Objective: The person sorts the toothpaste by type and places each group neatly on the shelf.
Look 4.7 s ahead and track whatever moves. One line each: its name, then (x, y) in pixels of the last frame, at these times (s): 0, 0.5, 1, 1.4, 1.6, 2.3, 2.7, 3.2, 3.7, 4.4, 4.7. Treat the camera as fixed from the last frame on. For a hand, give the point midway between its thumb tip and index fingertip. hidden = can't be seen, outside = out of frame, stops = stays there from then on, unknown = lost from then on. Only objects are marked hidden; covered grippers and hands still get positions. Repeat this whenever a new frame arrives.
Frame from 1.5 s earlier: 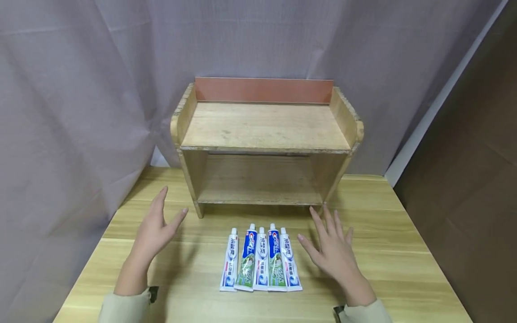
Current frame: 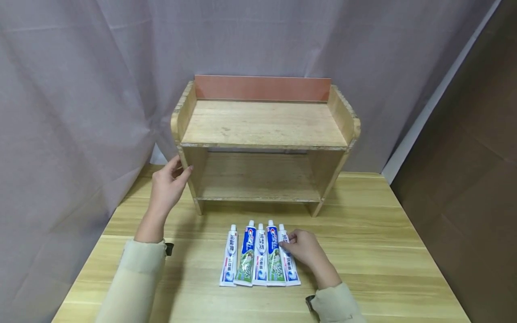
white toothpaste tube with blue lettering: (288, 257) (288, 256) (289, 256) (290, 255) (291, 251) (293, 247) (293, 242) (292, 236) (292, 232) (293, 225) (292, 221)
right hand: (293, 242) (292, 246) (293, 244) (295, 242) (296, 240) (297, 235) (299, 231) (299, 224) (299, 219) (298, 213) (298, 208)

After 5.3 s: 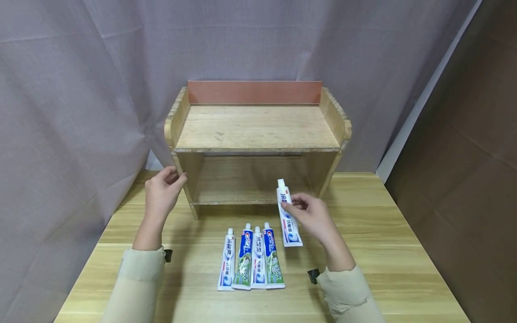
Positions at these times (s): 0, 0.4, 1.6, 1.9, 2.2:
white toothpaste tube with blue lettering: (287, 214) (287, 206) (290, 176) (290, 165) (291, 154)
right hand: (293, 202) (293, 195) (295, 166) (296, 153) (296, 142)

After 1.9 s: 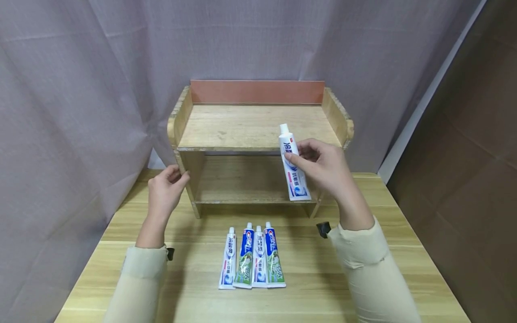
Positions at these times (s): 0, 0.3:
white toothpaste tube with blue lettering: (292, 164) (293, 153)
right hand: (298, 153) (299, 141)

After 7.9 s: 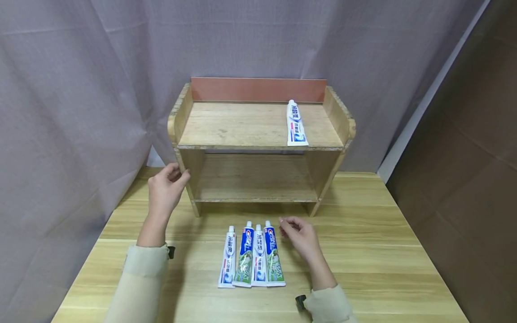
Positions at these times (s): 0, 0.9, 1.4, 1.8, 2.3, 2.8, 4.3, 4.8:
right hand: (288, 222) (281, 241) (278, 248) (280, 251) (280, 251) (281, 251) (281, 250) (283, 246)

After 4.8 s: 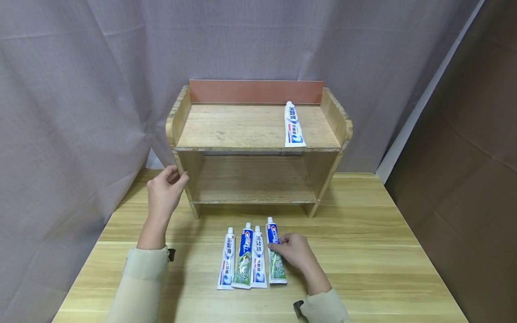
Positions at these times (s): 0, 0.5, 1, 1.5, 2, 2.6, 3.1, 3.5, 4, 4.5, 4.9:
blue and green Crest toothpaste tube: (275, 251) (275, 248) (276, 245) (276, 243) (277, 239) (276, 233) (276, 228) (275, 223) (275, 219) (275, 216) (276, 213)
right hand: (282, 247) (283, 244) (284, 241) (284, 238) (285, 234) (285, 230) (283, 224) (283, 220) (283, 216) (282, 212) (283, 210)

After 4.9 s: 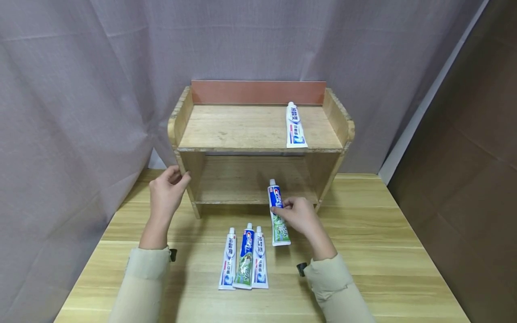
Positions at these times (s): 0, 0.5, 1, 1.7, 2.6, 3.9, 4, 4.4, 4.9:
blue and green Crest toothpaste tube: (277, 214) (277, 210) (280, 202) (282, 187) (284, 178) stops
right hand: (285, 210) (284, 207) (287, 198) (290, 185) (293, 176) stops

